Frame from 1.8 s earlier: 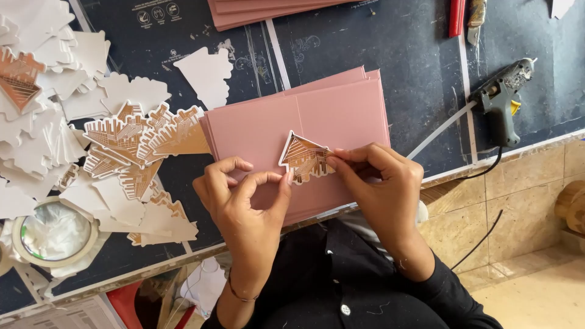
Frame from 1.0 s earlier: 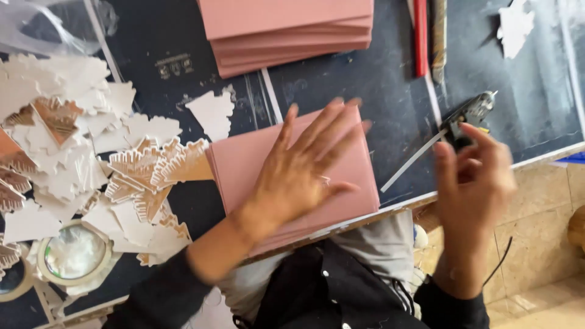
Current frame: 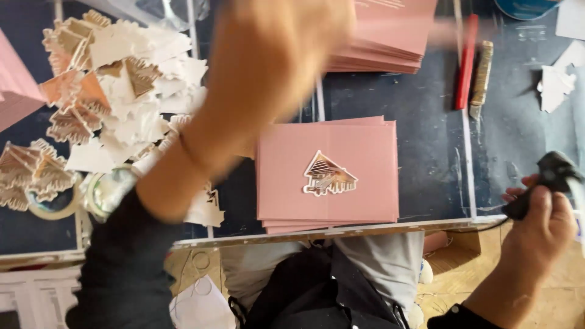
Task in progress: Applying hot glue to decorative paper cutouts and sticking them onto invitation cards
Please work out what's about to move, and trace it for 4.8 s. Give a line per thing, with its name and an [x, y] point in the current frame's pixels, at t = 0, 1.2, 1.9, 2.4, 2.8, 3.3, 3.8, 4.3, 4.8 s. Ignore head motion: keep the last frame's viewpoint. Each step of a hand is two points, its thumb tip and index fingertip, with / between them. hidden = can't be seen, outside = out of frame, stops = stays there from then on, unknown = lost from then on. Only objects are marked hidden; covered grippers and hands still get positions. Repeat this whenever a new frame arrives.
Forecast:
black hot glue gun: [554, 178] [433, 208] [379, 238] [379, 240] [392, 226] [424, 202] [498, 153] stops
gold and white house cutout: hidden [229, 163] [311, 206] [316, 195] [324, 200] [323, 179] [316, 167] [342, 171] [329, 177]
right hand: [540, 188]/[530, 181] [424, 242]/[416, 198] [359, 244]/[372, 234] [362, 242]/[381, 242] [372, 232]/[394, 232] [412, 211]/[434, 209] [462, 168]/[483, 152] [367, 185]/[372, 182] [351, 186]/[359, 184]

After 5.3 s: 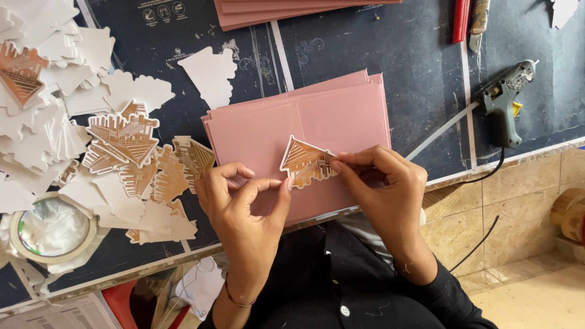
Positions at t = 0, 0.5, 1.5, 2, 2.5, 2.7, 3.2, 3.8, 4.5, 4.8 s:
black hot glue gun: [504, 93] [504, 93] [491, 98] [490, 90] [506, 83] [547, 106] [540, 148] [462, 202] [422, 206] [402, 253]
gold and white house cutout: [194, 159] [194, 159] [194, 159] [194, 159] [194, 159] [194, 159] [184, 168] [182, 184] [288, 219] [312, 214]
pink invitation card: hidden hidden outside outside outside [332, 131] [311, 143] stops
left hand: [287, 176]/[281, 184] [291, 174]/[281, 189] outside unknown
right hand: [335, 162]/[340, 162] [336, 160]/[341, 164] [467, 128]/[511, 99] [478, 117]/[508, 95] [494, 110]/[513, 98] [528, 124]/[527, 111] [542, 188]/[520, 149] [424, 233]/[421, 208] [369, 235]/[377, 231] [387, 280]/[382, 246]

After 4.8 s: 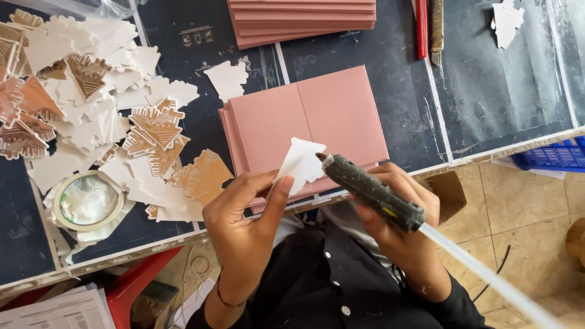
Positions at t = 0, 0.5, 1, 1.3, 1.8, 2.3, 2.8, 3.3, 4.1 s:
black hot glue gun: [373, 192] [369, 195] [370, 197] [368, 190] [473, 99] [463, 98] stops
gold and white house cutout: [301, 164] [303, 166] [297, 164] [297, 163] [290, 136] [305, 137] [319, 137] [309, 139] [307, 139]
left hand: [288, 181]/[285, 173] [288, 183]/[284, 173] [281, 181]/[275, 171] [280, 179]/[275, 170] [272, 148]/[269, 137] [298, 149]/[290, 153] [291, 150]/[286, 148] [293, 148]/[288, 154] [295, 146]/[287, 157]
right hand: [358, 204]/[359, 191] [348, 203]/[362, 198] [347, 201]/[368, 200] [348, 193]/[372, 199] [452, 125]/[482, 102] [300, 173]/[317, 154] [345, 136]/[346, 130] [329, 133]/[331, 125] [328, 131]/[329, 126]

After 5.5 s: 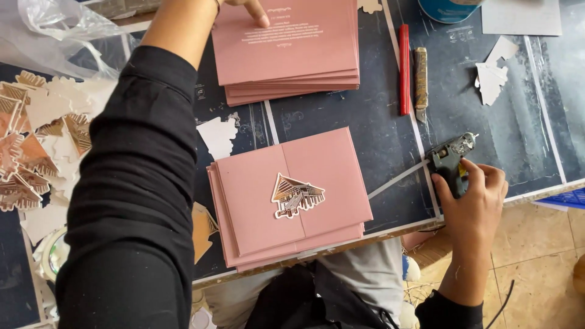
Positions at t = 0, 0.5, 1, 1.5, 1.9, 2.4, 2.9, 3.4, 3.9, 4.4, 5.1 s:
black hot glue gun: [450, 158] [491, 166] [486, 195] [442, 230] [367, 266] [467, 227] [391, 248] [414, 278] [363, 295] [358, 305] [364, 288]
gold and white house cutout: [203, 230] [199, 232] [194, 233] [155, 230] [297, 273] [306, 252] [316, 264] [306, 253] [298, 259] [288, 241] [290, 236]
pink invitation card: hidden [359, 60] [293, 209] stops
right hand: [437, 178]/[465, 162] [473, 177]/[483, 174] [487, 219]/[476, 193] [419, 256]/[417, 218] [321, 270]/[327, 257] [446, 227]/[439, 225] [351, 255]/[368, 220] [388, 282]/[388, 262] [341, 302]/[361, 281] [337, 303]/[363, 297] [346, 287]/[368, 279]

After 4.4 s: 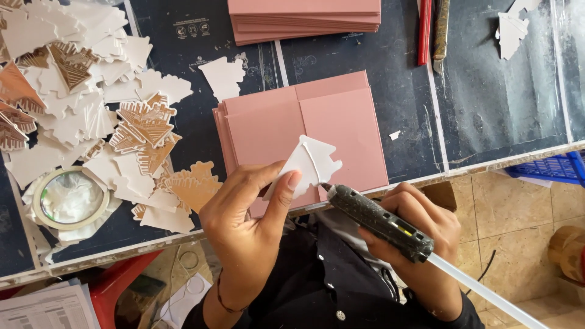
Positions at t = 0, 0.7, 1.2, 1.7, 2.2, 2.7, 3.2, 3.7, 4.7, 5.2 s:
black hot glue gun: [380, 222] [384, 211] [494, 108] [478, 108] [478, 108] [478, 108] [478, 108] [478, 108] [474, 112] [473, 109]
gold and white house cutout: [308, 164] [308, 162] [279, 136] [296, 150] [313, 158] [309, 158] [309, 158] [308, 156] stops
pink invitation card: [304, 6] [304, 6] [304, 6] [304, 6] hidden hidden hidden hidden outside hidden
left hand: [295, 176]/[287, 165] [296, 172]/[289, 162] [273, 161]/[265, 147] [309, 172]/[274, 152] [293, 168]/[288, 171] [292, 165]/[286, 171] [293, 164]/[288, 170] [298, 167]/[273, 163] outside unknown
right hand: [358, 224]/[381, 222] [364, 214]/[383, 209] [479, 130]/[493, 118] [323, 168]/[322, 162] [339, 158]/[343, 153] [330, 152]/[330, 144] [330, 151]/[330, 145] [328, 155]/[332, 139] [456, 130]/[492, 116] [461, 124]/[485, 115]

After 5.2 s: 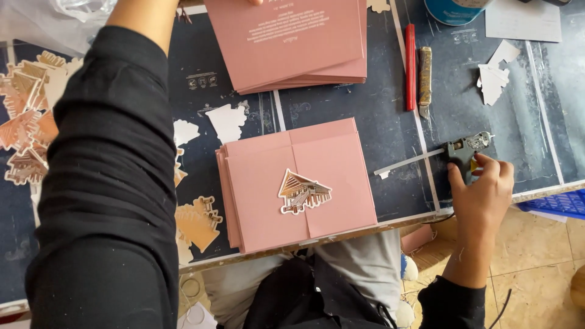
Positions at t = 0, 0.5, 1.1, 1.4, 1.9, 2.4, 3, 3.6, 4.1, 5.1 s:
black hot glue gun: [465, 152] [491, 162] [483, 208] [478, 207] [450, 222] [431, 266] [358, 269] [346, 262] [358, 249] [427, 173]
gold and white house cutout: [197, 224] [197, 224] [197, 230] [174, 223] [152, 205] [275, 279] [291, 213] [286, 208] [291, 210] [298, 196]
right hand: [455, 166]/[478, 158] [485, 169]/[489, 166] [490, 199]/[485, 184] [490, 216]/[482, 190] [441, 241]/[430, 220] [418, 285]/[391, 256] [345, 275]/[355, 256] [337, 258]/[353, 260] [343, 247]/[364, 246] [295, 228]/[302, 214]

